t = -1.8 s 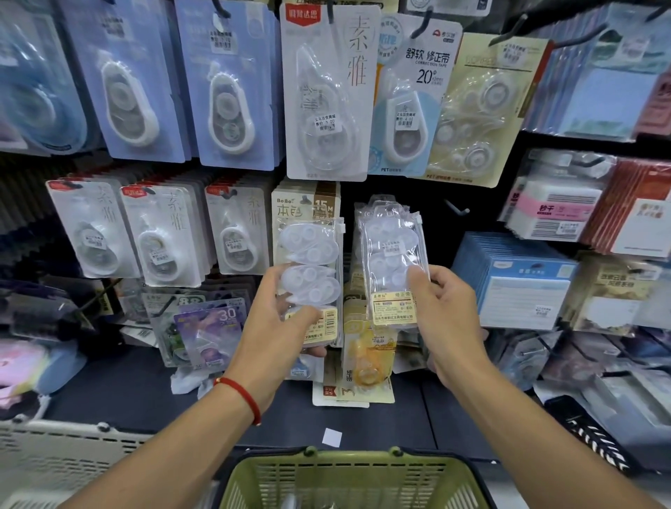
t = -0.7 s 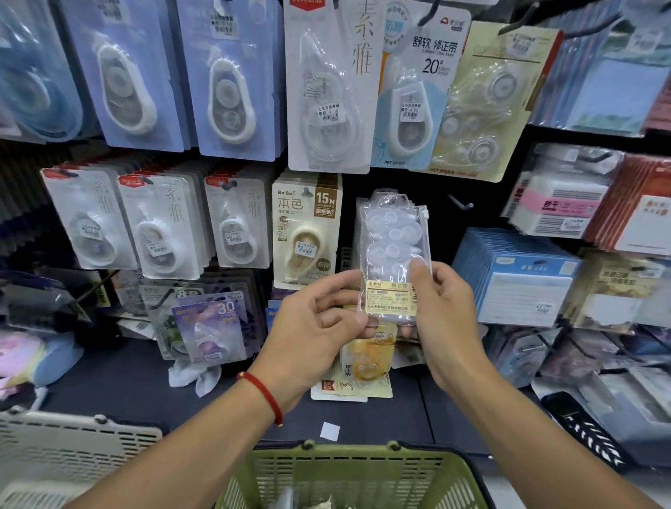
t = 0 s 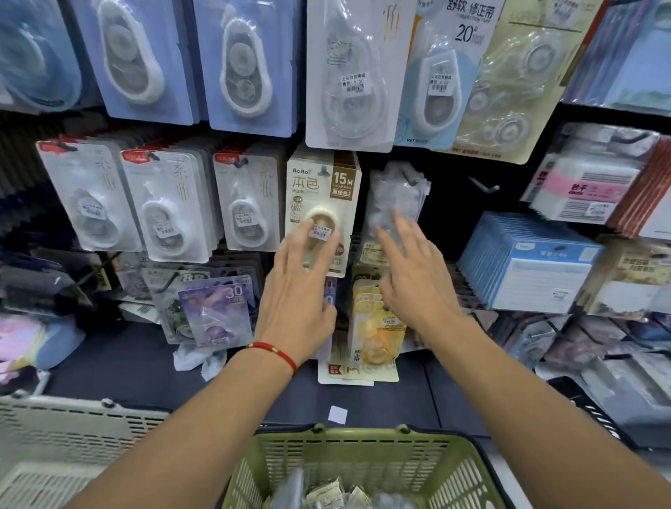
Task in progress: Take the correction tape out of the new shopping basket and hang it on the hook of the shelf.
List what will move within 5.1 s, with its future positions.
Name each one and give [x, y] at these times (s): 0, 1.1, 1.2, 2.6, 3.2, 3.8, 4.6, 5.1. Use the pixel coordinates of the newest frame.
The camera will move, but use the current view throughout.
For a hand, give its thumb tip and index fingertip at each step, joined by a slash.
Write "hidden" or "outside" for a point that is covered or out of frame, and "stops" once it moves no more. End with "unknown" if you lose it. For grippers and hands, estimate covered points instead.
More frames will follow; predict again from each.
clear correction tape pack with yellow label: [393, 210] [379, 188] stops
clear correction tape pack with yellow label: hidden hidden hidden outside outside outside outside [339, 493]
left hand: [322, 300]/[335, 228] outside outside [324, 493]/outside outside outside/[308, 500] outside/[292, 508] [347, 503]/[334, 464]
right hand: [389, 274]/[382, 226] outside outside outside outside outside outside [354, 501]/[390, 432]

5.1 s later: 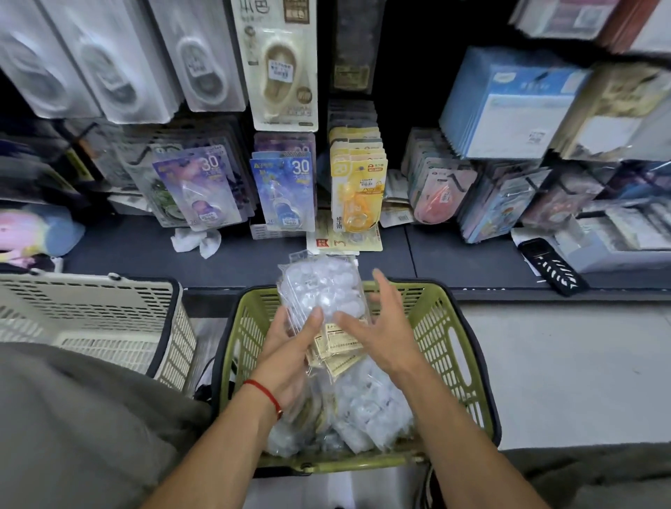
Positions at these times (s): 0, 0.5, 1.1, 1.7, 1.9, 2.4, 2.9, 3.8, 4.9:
clear correction tape pack with yellow label: [338, 304] [378, 41] outside outside outside hidden hidden hidden hidden
clear correction tape pack with yellow label: hidden [324, 108] [285, 81] [307, 97] [333, 102] [387, 68] hidden hidden hidden
clear correction tape pack with yellow label: hidden hidden hidden hidden hidden [295, 81] [384, 71] hidden hidden
clear correction tape pack with yellow label: hidden hidden hidden hidden hidden hidden [283, 77] [373, 73] hidden
clear correction tape pack with yellow label: [320, 313] [314, 120] [263, 71] [280, 83] [301, 86] [288, 71] [278, 70] [291, 78] [358, 71]
left hand: [324, 315]/[316, 296] [337, 134]/[329, 100] [284, 107]/[260, 56] [304, 124]/[284, 73] [335, 132]/[306, 79] [313, 101]/[294, 58] [293, 108]/[278, 59] [308, 122]/[299, 73] [333, 131]/[326, 82]
right hand: [331, 315]/[365, 271] [355, 110]/[394, 86] [381, 77]/[394, 51] [384, 100]/[379, 111] [359, 97]/[344, 116] [401, 62]/[400, 77] [396, 64]/[392, 73] [379, 86]/[378, 92] [371, 88]/[369, 113]

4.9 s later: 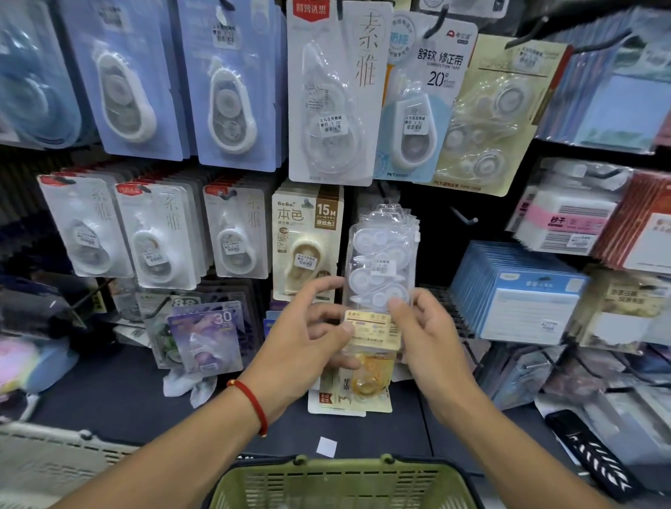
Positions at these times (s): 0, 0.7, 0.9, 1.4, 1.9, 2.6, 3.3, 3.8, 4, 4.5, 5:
clear correction tape pack with yellow label: [377, 283] [390, 274] [391, 261] [382, 227] [381, 216] [372, 211] stops
clear correction tape pack with yellow label: hidden hidden hidden hidden hidden hidden hidden hidden hidden outside [362, 507]
clear correction tape pack with yellow label: hidden hidden hidden hidden hidden hidden hidden outside outside outside [331, 506]
left hand: [350, 325]/[346, 281] [366, 339]/[360, 289] [332, 325]/[344, 290] [302, 323]/[319, 254] [303, 325]/[318, 255] outside outside outside outside outside [324, 477]/[321, 464]
right hand: [389, 295]/[385, 310] [409, 281]/[393, 288] [399, 306]/[404, 298] [364, 280]/[367, 236] [372, 274]/[363, 224] [418, 505]/[415, 498] outside outside outside outside outside/[369, 497]

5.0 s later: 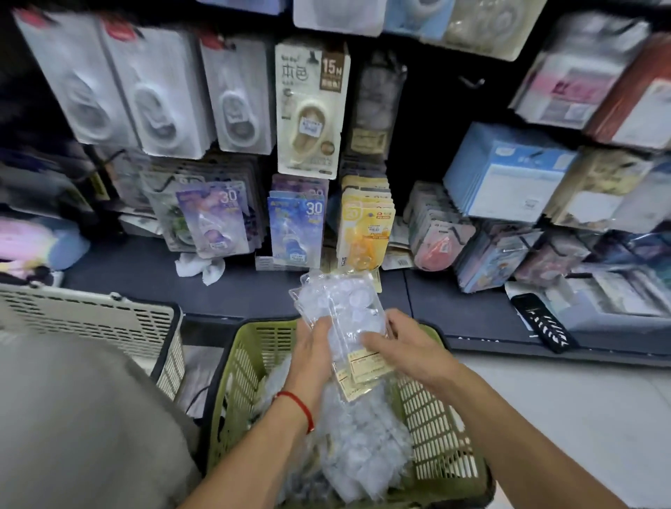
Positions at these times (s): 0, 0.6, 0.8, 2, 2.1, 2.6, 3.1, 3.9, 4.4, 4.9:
clear correction tape pack with yellow label: [359, 325] [416, 141] [420, 135] [394, 96] [394, 96] hidden hidden hidden hidden hidden
clear correction tape pack with yellow label: hidden [351, 147] [325, 145] [346, 164] [347, 165] [399, 139] hidden hidden hidden hidden
clear correction tape pack with yellow label: hidden hidden hidden hidden hidden [319, 144] [401, 139] hidden hidden hidden
clear correction tape pack with yellow label: hidden hidden hidden hidden hidden hidden [316, 139] [387, 138] [403, 128] [399, 81]
clear correction tape pack with yellow label: [333, 331] [340, 172] [315, 168] [334, 180] [334, 179] [312, 164] [308, 163] [321, 169] [318, 167] [351, 173]
left hand: [328, 309]/[324, 307] [361, 139]/[339, 102] [325, 119]/[297, 98] [350, 170]/[331, 139] [356, 166]/[329, 135] [323, 154]/[301, 119] [319, 151]/[295, 114] [333, 173]/[318, 128] [327, 178]/[313, 123] [351, 183]/[348, 132]
right hand: [356, 334]/[364, 325] [407, 161]/[418, 154] [419, 150]/[424, 139] [350, 190]/[361, 175] [356, 190]/[361, 176] [407, 160]/[406, 152] [414, 148]/[408, 143] [401, 159]/[395, 170] [419, 147]/[405, 155] [370, 180]/[364, 178]

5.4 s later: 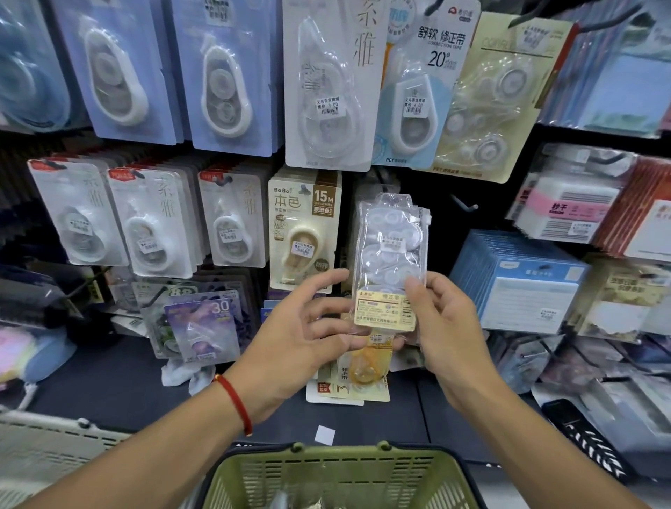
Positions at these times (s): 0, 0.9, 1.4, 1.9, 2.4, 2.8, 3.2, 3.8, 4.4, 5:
clear correction tape pack with yellow label: [389, 264] [382, 220] [376, 217] [376, 217] [376, 217] [376, 217] [376, 217] [376, 217] hidden hidden
clear correction tape pack with yellow label: hidden hidden hidden hidden hidden hidden [373, 452] [419, 315] [404, 264] [386, 264]
clear correction tape pack with yellow label: hidden hidden hidden hidden hidden hidden hidden [373, 316] [305, 273] [293, 275]
clear correction tape pack with yellow label: hidden hidden hidden outside outside outside [370, 472] [362, 331] [293, 284] [286, 286]
left hand: [356, 345]/[347, 278] [307, 315]/[314, 251] [299, 358]/[316, 328] outside outside outside outside/[352, 413] [382, 315]/[339, 289] [287, 260]/[272, 235] [279, 261]/[269, 233]
right hand: [409, 277]/[395, 291] [363, 270]/[369, 224] [370, 325]/[362, 325] outside outside outside [376, 478]/[380, 425] [421, 325]/[409, 304] [405, 270]/[404, 261] [394, 269]/[400, 270]

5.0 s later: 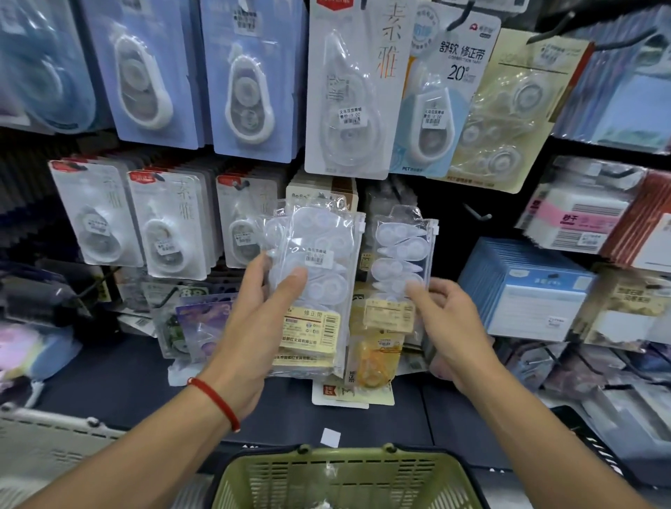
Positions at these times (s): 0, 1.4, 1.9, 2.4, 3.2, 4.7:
clear correction tape pack with yellow label: [317, 281] [413, 274] [398, 238] hidden hidden hidden
clear correction tape pack with yellow label: hidden [319, 304] [349, 318] [407, 285] [397, 238] hidden
clear correction tape pack with yellow label: hidden hidden hidden [315, 293] [323, 295] [402, 247]
clear correction tape pack with yellow label: [306, 292] [307, 302] [333, 310] [321, 297] [337, 298] [346, 292]
left hand: [303, 268]/[289, 239] [310, 281]/[297, 267] [342, 300]/[319, 280] [316, 292]/[308, 279] [327, 309]/[320, 277] [330, 313]/[334, 286]
right hand: [408, 275]/[411, 276] [424, 279]/[416, 278] [354, 325]/[361, 316] [419, 281]/[411, 277] [392, 298]/[387, 296] [391, 310]/[383, 308]

